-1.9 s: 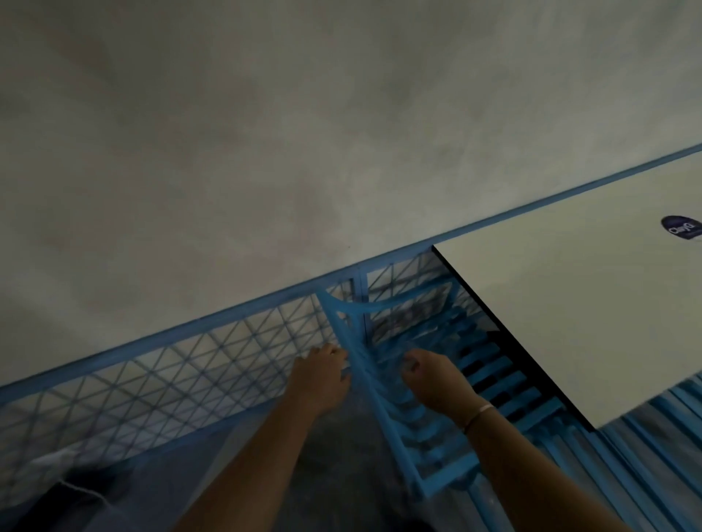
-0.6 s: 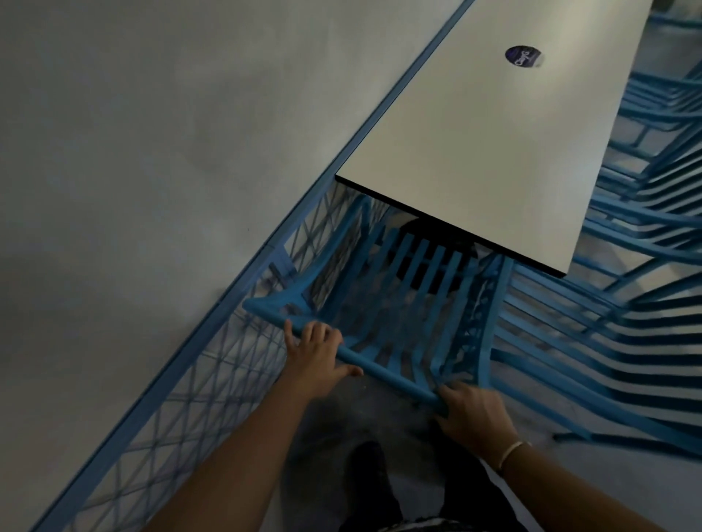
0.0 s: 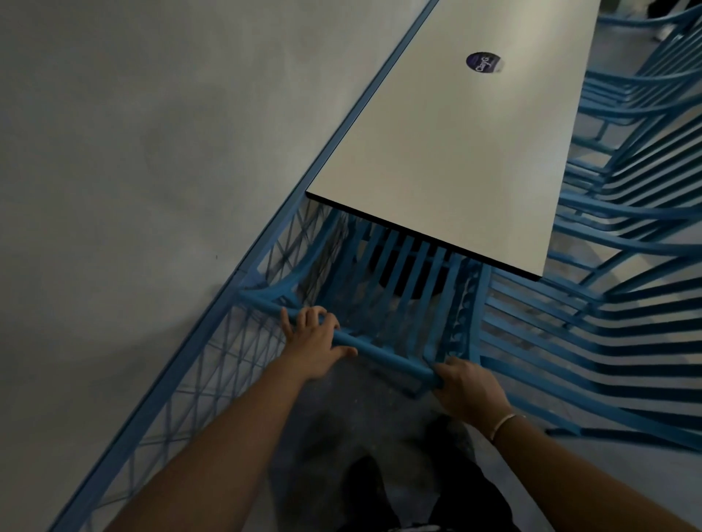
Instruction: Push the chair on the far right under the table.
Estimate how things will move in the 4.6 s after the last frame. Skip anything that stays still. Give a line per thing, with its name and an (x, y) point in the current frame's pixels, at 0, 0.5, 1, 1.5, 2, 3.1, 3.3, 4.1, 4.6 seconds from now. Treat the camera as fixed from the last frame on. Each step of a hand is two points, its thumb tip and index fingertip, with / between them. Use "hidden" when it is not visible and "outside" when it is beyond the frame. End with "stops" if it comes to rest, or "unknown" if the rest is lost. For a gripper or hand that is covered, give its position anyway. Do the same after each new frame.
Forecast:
blue slatted armchair: (381, 305) (388, 296) (389, 294) (393, 296) (395, 292) (411, 306) stops
blue slatted armchair: (587, 346) (587, 346) (587, 346) (587, 346) (587, 346) (587, 346) (587, 346) outside outside
left hand: (357, 346)/(337, 328) (375, 325)/(355, 308) (382, 321)/(358, 304) (385, 325)/(362, 310) (383, 322)/(377, 311) (679, 474)/(643, 457) outside outside outside
right hand: (430, 385)/(432, 375) (448, 364)/(449, 357) (453, 358)/(454, 352) (456, 363)/(457, 355) (454, 371)/(447, 352) outside outside outside outside

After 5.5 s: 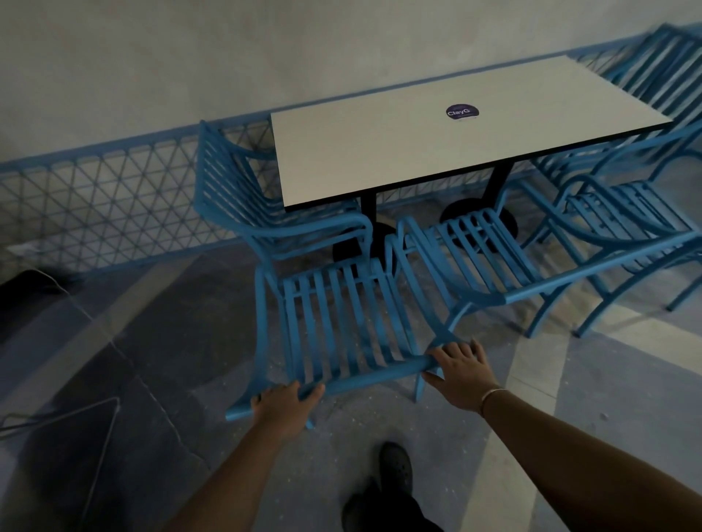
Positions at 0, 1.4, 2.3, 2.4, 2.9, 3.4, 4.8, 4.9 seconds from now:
blue slatted armchair: (488, 261) (488, 261) (488, 261) (488, 261) (488, 261) (497, 258) (530, 285) (523, 286)
left hand: (323, 386)/(302, 396) (317, 368)/(295, 375) (332, 404)/(302, 405) (333, 404)/(302, 406) (412, 364)/(397, 378) (530, 264)/(509, 267) (585, 308)/(569, 335) (574, 308)/(560, 333)
right hand: (424, 373)/(431, 360) (422, 347)/(422, 329) (453, 394)/(442, 353) (455, 394)/(443, 353) (475, 340)/(468, 338) (624, 247)/(620, 255) outside/(696, 277) (701, 279)/(689, 278)

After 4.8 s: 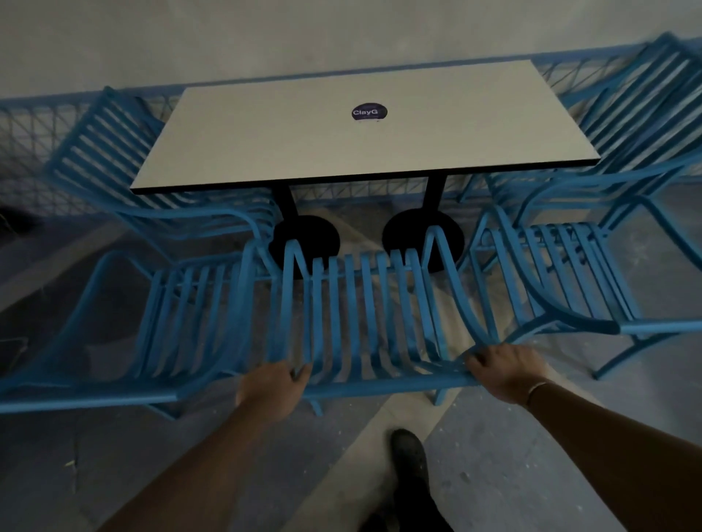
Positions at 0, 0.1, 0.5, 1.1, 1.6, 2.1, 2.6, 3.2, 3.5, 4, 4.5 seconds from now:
blue slatted armchair: (371, 320) (366, 320) (375, 313) (373, 298) (369, 303) (367, 316) (368, 319) (367, 315) (370, 318) (368, 319) (373, 315)
left hand: (309, 363)/(286, 388) (306, 359)/(284, 382) (314, 347)/(298, 366) (317, 329)/(300, 351) (312, 346)/(293, 368) (297, 364)/(286, 379) (303, 363)/(284, 387) (308, 360)/(291, 382) (308, 365)/(290, 387) (294, 372)/(287, 359) (315, 378)/(312, 372)
right hand: (470, 360)/(471, 356) (466, 360)/(467, 355) (471, 350)/(468, 342) (466, 326)/(462, 321) (463, 334)/(465, 339) (460, 359)/(456, 353) (464, 366)/(462, 358) (467, 354)/(465, 350) (471, 362)/(469, 355) (470, 359)/(471, 352) (457, 380)/(458, 356)

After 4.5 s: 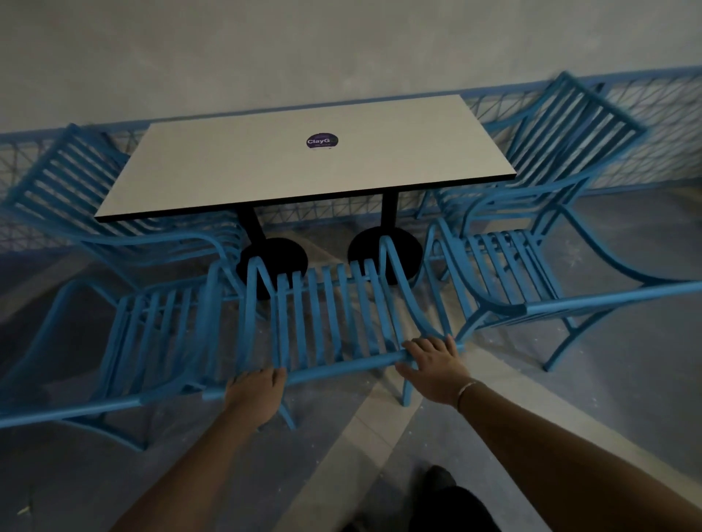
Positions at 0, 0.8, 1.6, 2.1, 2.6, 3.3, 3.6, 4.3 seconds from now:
blue slatted armchair: (335, 320) (312, 328) stops
blue slatted armchair: (513, 274) (535, 266) (541, 272) (539, 283) (537, 289) (530, 288) (544, 295) (534, 295)
left hand: (273, 376)/(272, 372) (508, 315)/(479, 308) (565, 313)/(558, 311) (572, 330)/(558, 326) (571, 341)/(553, 337) (549, 347)/(534, 339) (579, 340)/(557, 335) (558, 346)/(546, 341)
right hand: (397, 362)/(402, 344) (605, 281)/(596, 280) (638, 295)/(631, 295) (651, 318)/(634, 311) (651, 327)/(637, 320) outside/(687, 305) outside/(699, 318) outside/(687, 307)

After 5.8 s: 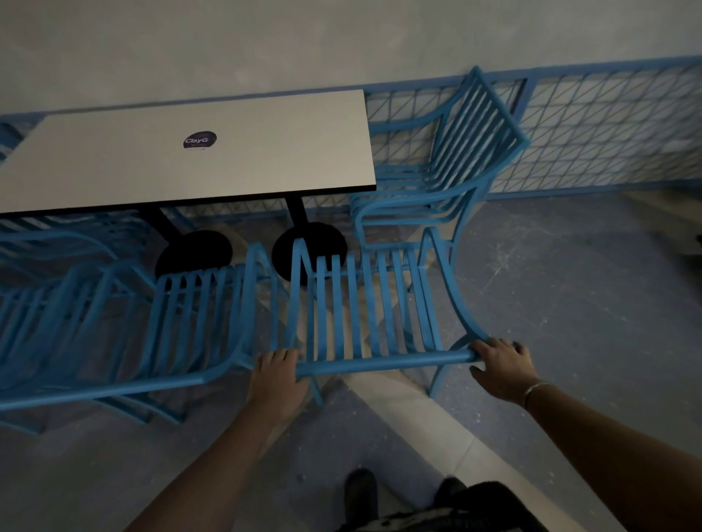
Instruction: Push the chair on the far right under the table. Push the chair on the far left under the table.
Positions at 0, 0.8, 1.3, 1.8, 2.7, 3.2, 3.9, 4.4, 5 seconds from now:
blue slatted armchair: (371, 310) (339, 335) stops
blue slatted armchair: (430, 176) (430, 176) (430, 176) (430, 176) (438, 161) (428, 161) (407, 164) (395, 165) (389, 165)
left hand: (304, 376)/(300, 359) (521, 309)/(526, 313) (532, 225)/(532, 232) (529, 133)/(523, 140) (533, 109)/(507, 123) (519, 117)/(501, 130) (483, 125)/(469, 126) (461, 121)/(446, 118) (455, 122)/(438, 115)
right hand: (469, 369)/(467, 352) (609, 294)/(598, 290) (594, 195)/(586, 195) (561, 123)/(553, 123) (511, 106)/(494, 101) (504, 108)/(490, 106) (474, 111)/(462, 110) (451, 110)/(439, 107) (442, 111)/(429, 103)

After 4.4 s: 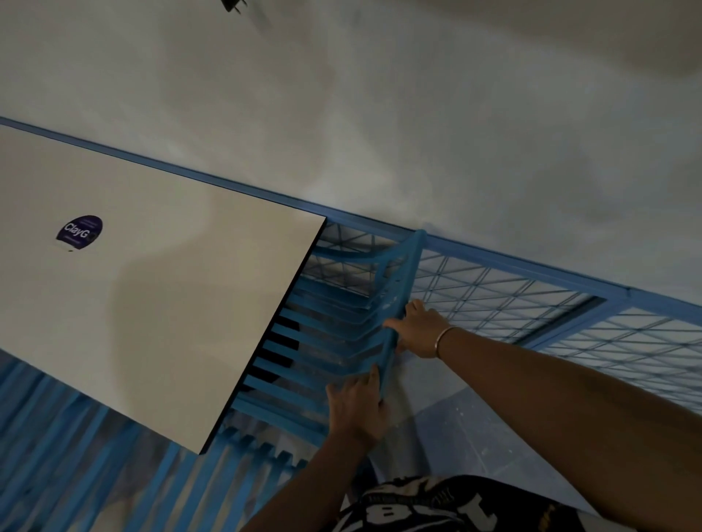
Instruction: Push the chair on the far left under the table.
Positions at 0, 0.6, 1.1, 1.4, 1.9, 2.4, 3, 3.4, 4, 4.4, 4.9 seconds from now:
blue slatted armchair: (225, 488) (225, 488) (225, 488) (225, 488) (225, 488) (225, 488) (225, 488) (225, 488) outside outside outside
blue slatted armchair: (329, 335) (325, 329) (328, 334) (327, 338) (325, 336) (325, 342) (315, 346) stops
left hand: (381, 397)/(373, 363) (370, 394)/(361, 353) (360, 450)/(350, 411) (356, 453)/(348, 411) (363, 438)/(349, 397) (361, 467)/(348, 451) outside outside outside outside outside
right hand: (395, 345)/(387, 320) (388, 331)/(380, 300) (385, 316)/(381, 301) (392, 323)/(386, 307) (392, 315)/(384, 291) (379, 388)/(366, 357) outside outside outside outside outside

